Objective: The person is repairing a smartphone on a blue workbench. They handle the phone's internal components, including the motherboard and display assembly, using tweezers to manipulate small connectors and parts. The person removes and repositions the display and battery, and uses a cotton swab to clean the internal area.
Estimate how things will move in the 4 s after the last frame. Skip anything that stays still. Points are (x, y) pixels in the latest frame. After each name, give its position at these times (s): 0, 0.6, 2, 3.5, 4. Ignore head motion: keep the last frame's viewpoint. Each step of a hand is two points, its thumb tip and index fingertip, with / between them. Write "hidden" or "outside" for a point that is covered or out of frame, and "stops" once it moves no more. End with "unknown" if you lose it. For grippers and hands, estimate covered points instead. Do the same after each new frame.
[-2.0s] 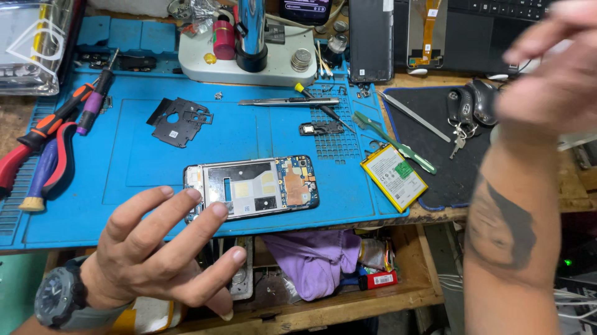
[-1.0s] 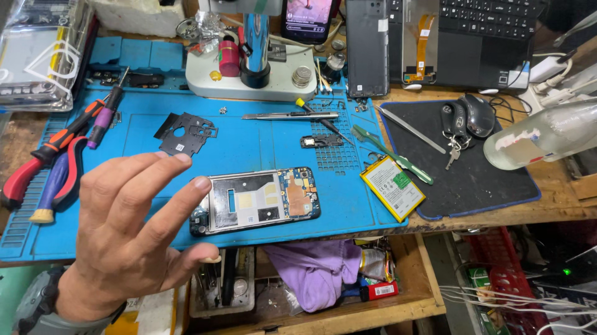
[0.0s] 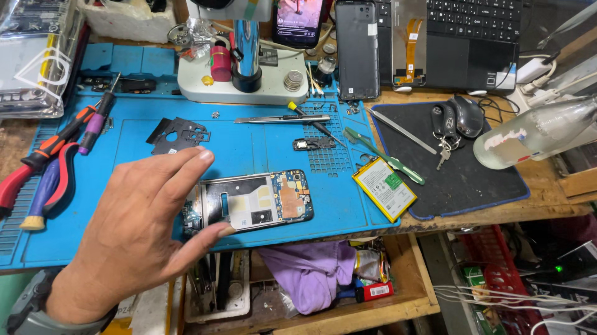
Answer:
left hand: (225, 226)/(206, 150) (268, 236)/(259, 180) (267, 244)/(292, 201) (278, 244)/(307, 211) (285, 246)/(300, 216)
right hand: (419, 276)/(412, 294) (493, 280)/(463, 289) (306, 252)/(309, 208) (302, 250)/(317, 192) (306, 247)/(309, 192)

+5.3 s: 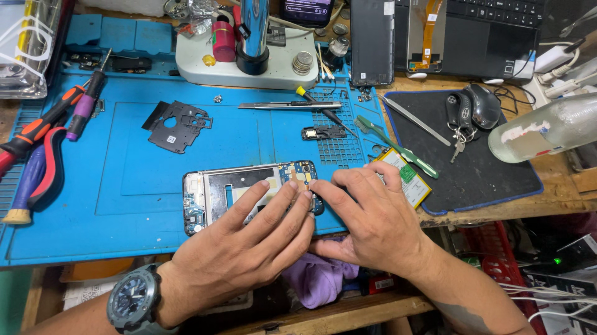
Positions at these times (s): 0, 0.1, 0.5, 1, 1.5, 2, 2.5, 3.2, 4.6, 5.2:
opened smartphone chassis with motherboard: (249, 195) (249, 195) (249, 194) (249, 194) (249, 195) (278, 191) (258, 194) (262, 193) (263, 186) (265, 171)
right hand: (312, 244)/(317, 185) (311, 243)/(317, 185) (312, 243)/(318, 186) (311, 245)/(315, 185) (311, 244)/(315, 185) (301, 259)/(331, 182) (310, 263)/(342, 206) (312, 258)/(342, 209) (326, 244)/(358, 200) (349, 202)/(354, 107)

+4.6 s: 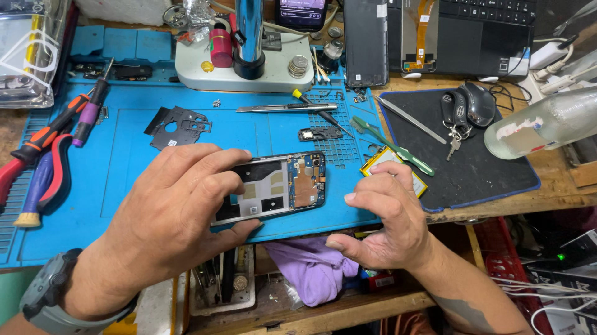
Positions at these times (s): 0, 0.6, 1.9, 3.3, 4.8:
opened smartphone chassis with motherboard: (262, 187) (264, 172) (284, 194) (280, 211) (279, 187)
left hand: (251, 222)/(235, 178) (258, 209)/(215, 167) (277, 155)/(267, 173) (280, 171)/(262, 190) (267, 145)/(274, 148)
right hand: (326, 243)/(355, 199) (345, 201)/(350, 108) (300, 159)/(272, 130) (295, 149)/(277, 141) (318, 115)/(301, 133)

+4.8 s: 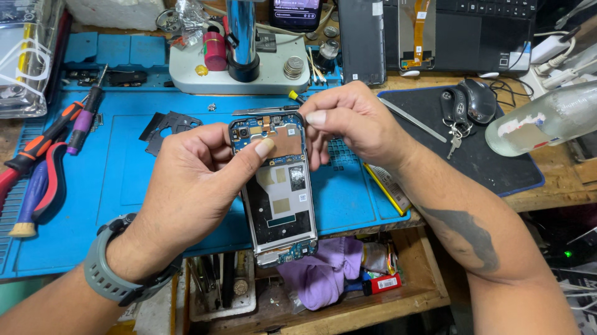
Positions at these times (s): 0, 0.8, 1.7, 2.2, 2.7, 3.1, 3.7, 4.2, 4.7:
opened smartphone chassis with motherboard: (277, 190) (277, 194) (267, 200) (263, 198) (260, 197) (259, 197) (256, 197) (262, 156) (269, 138)
left hand: (263, 148)/(272, 151) (266, 151)/(272, 158) (266, 152)/(275, 152) (263, 149)/(274, 148) (262, 147)/(273, 146) (262, 146)/(272, 147) (260, 147)/(273, 146) (270, 162)/(226, 97) (269, 185)/(233, 96)
right hand: (315, 117)/(299, 135) (297, 130)/(303, 146) (296, 124)/(297, 139) (296, 125)/(298, 136) (296, 125)/(301, 139) (296, 126)/(303, 139) (299, 119)/(299, 138) (294, 121)/(285, 116) (312, 111)/(309, 102)

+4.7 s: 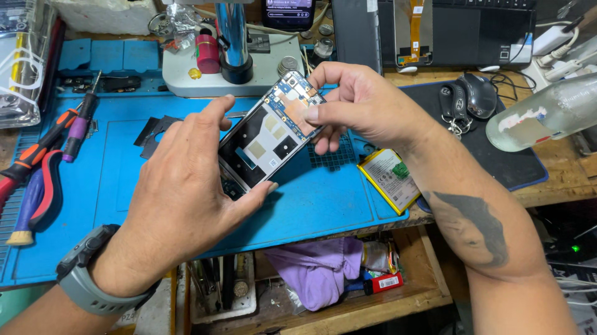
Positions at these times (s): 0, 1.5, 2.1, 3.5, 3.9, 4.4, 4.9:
opened smartphone chassis with motherboard: (263, 140) (277, 200) stops
phone display panel with orange flex cable: (413, 29) (412, 28) (416, 24) (396, 19) (394, 17) (363, 38) (360, 38)
left hand: (266, 186)/(227, 98) (209, 150)/(217, 109) (146, 168)/(172, 113) (252, 164)/(246, 118) (341, 117)/(344, 65) (332, 115)/(345, 72) (332, 112)/(333, 85)
right hand: (308, 111)/(305, 102) (398, 49)/(436, 40) (404, 47)/(452, 22) outside outside (426, 9)/(339, 21) (421, 13)/(331, 29)

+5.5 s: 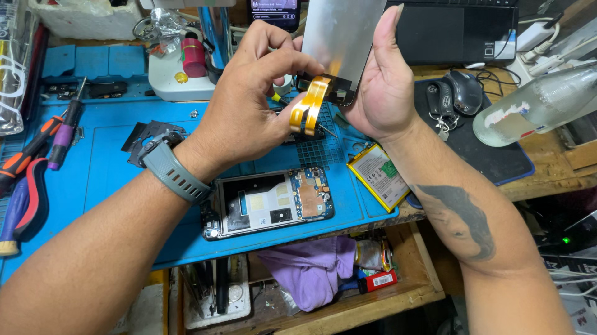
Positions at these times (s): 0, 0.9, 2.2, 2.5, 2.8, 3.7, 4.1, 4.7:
phone display panel with orange flex cable: (340, 40) (336, 30) (312, 42) (313, 44) (316, 55) (426, 2) (428, 1) (385, 14)
left hand: (314, 101)/(317, 71) (296, 86)/(310, 51) (277, 54)/outside (273, 54)/outside (273, 54)/(276, 3) (270, 52)/(269, 24) (270, 53)/(271, 31) (289, 70)/(292, 49)
right hand: (401, 12)/(319, 27) (392, 10)/(325, 8) (359, 25)/(303, 62) (359, 29)/(307, 63) (358, 30)/(311, 78) outside outside outside

